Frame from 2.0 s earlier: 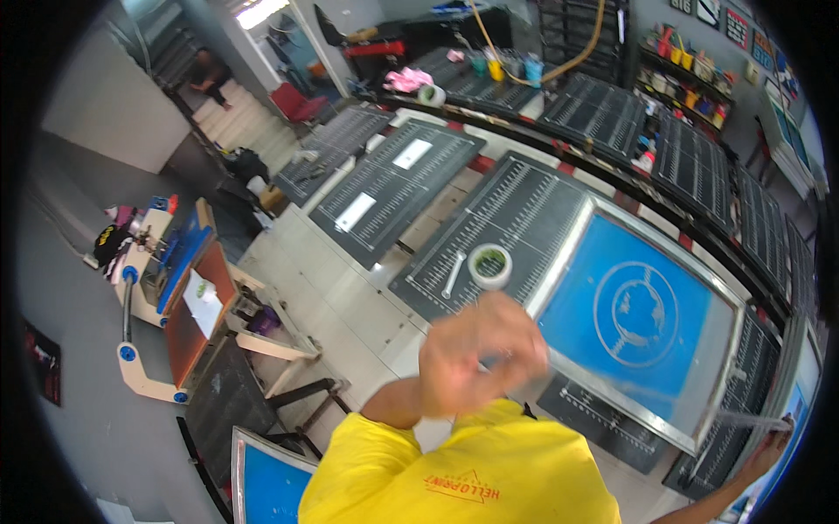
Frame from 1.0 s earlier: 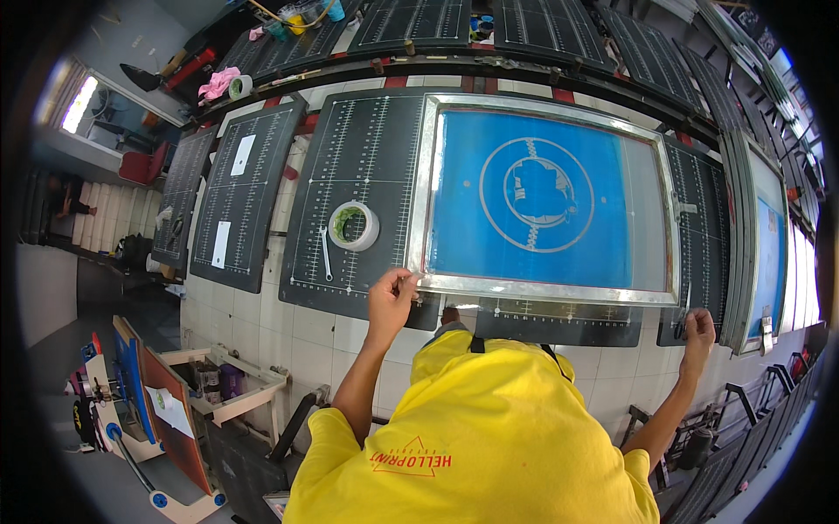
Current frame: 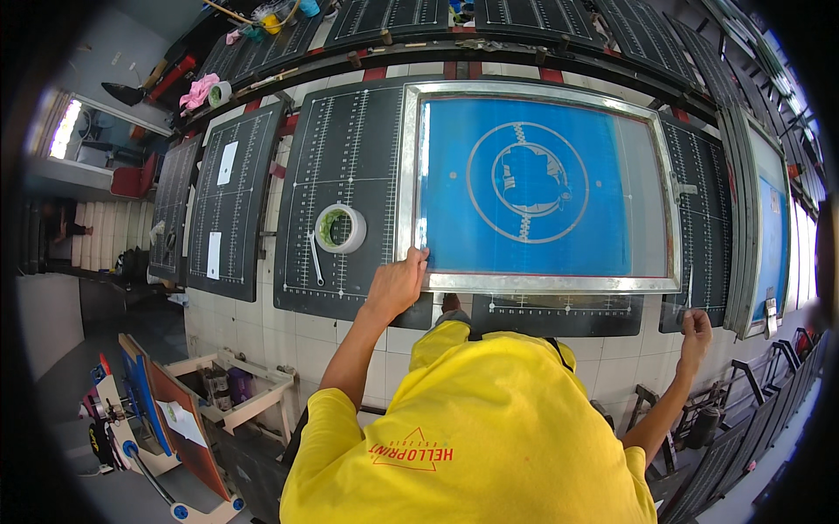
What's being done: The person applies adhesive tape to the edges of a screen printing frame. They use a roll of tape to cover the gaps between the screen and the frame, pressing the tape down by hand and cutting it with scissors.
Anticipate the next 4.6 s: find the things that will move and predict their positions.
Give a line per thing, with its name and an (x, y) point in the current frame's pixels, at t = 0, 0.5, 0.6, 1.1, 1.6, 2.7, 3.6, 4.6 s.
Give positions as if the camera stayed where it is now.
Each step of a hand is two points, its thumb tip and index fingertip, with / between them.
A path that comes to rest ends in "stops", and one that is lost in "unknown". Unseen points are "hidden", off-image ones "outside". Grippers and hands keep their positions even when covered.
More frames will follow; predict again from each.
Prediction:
strip of clear adhesive tape: (564, 296) (562, 290) (562, 289) (551, 295) (550, 302) (539, 284) (545, 283) (543, 278)
left hand: (423, 263)/(416, 259) (420, 264)/(415, 260) (417, 265)/(414, 262) (405, 274)/(405, 282) (404, 280)/(403, 286) (403, 273)/(399, 261) (407, 268)/(405, 273) (398, 275)/(393, 276)
right hand: (688, 311)/(687, 315) (691, 306)/(691, 309) (692, 305)/(691, 307) (687, 295)/(686, 298) (685, 293)/(685, 295) (662, 282)/(661, 283) (667, 278)/(667, 282) (676, 254)/(678, 261)

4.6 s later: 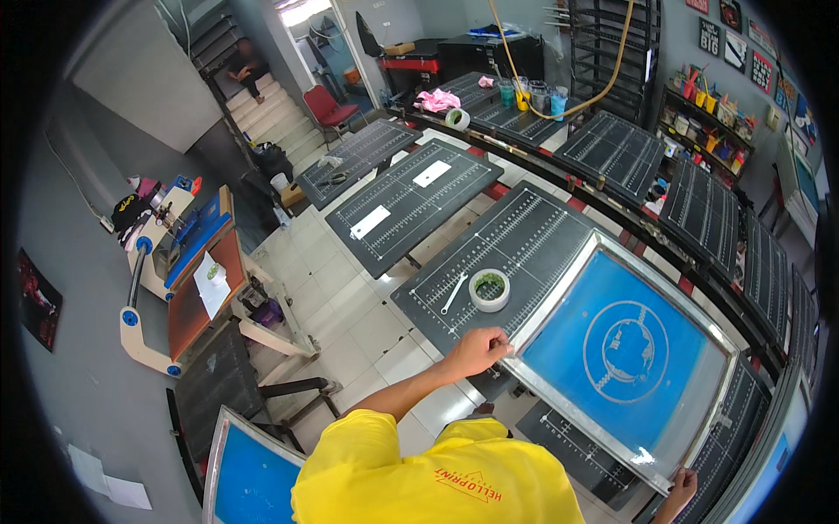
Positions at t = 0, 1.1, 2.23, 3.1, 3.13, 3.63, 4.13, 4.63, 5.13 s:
strip of clear adhesive tape: (590, 422) (589, 427) (584, 427) (582, 423) (582, 423) (574, 434) (570, 437) (566, 440) (587, 427)
left hand: (510, 348)/(505, 347) (509, 355)/(501, 354) (508, 351)/(503, 348) (508, 354)/(501, 349) (508, 354)/(501, 350) (493, 344)/(485, 344) (420, 439)/(420, 435) (500, 328)/(494, 325) (506, 345)/(499, 343)
right hand: (686, 467)/(682, 474) (671, 488)/(666, 493) (656, 477)/(657, 480) (659, 472)/(660, 476) (659, 471)/(661, 476) (656, 501)/(652, 509) outside (656, 503)/(654, 512) (666, 481)/(665, 486)

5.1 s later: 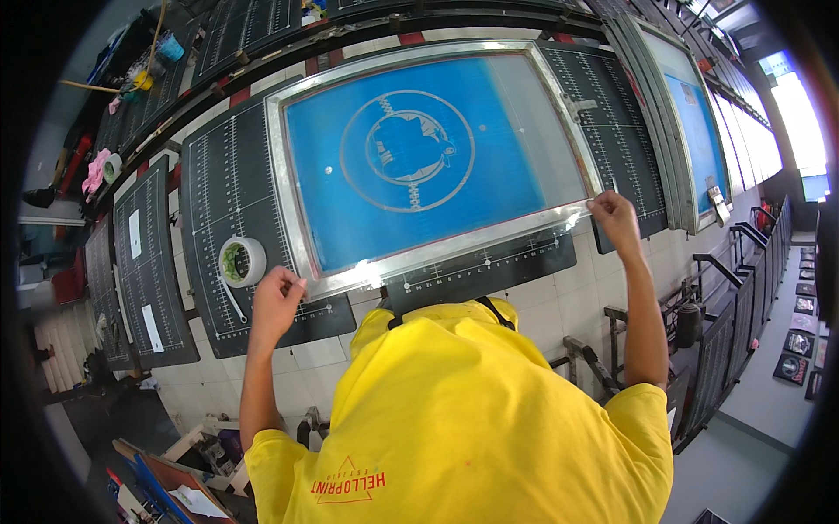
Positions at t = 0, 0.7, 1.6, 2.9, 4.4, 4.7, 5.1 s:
left hand: (302, 281)/(296, 287) (319, 278)/(310, 280) (319, 273)/(312, 274) stops
right hand: (590, 204)/(594, 206) (570, 203)/(577, 203) (565, 200)/(573, 202) stops

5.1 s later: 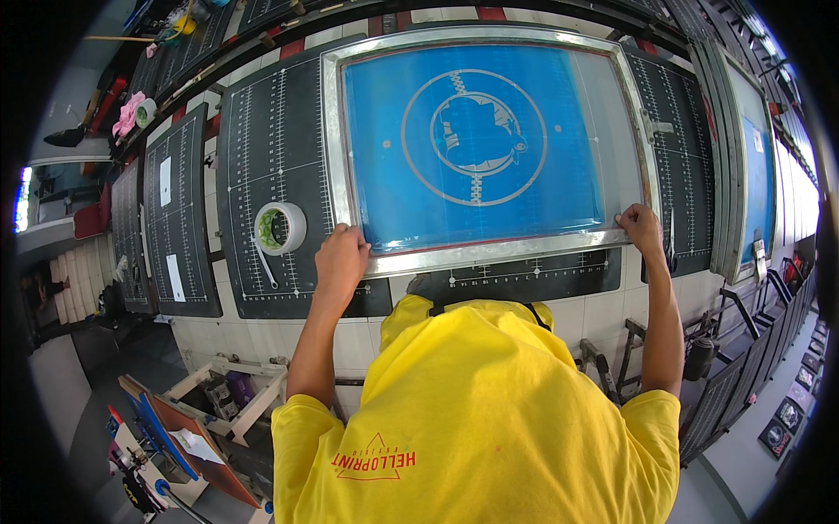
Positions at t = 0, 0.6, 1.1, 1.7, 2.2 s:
strip of clear adhesive tape: (496, 237) (496, 236) (502, 236) (518, 237) (515, 243)
left hand: (366, 248)/(359, 246) (363, 248)/(356, 237) (361, 244)/(350, 235) (522, 221)/(546, 199) (512, 239)/(538, 232)
right hand: (618, 217)/(625, 221) (617, 217)/(627, 220) (624, 210)/(634, 212) (546, 273)/(551, 251) (546, 278)/(551, 252)

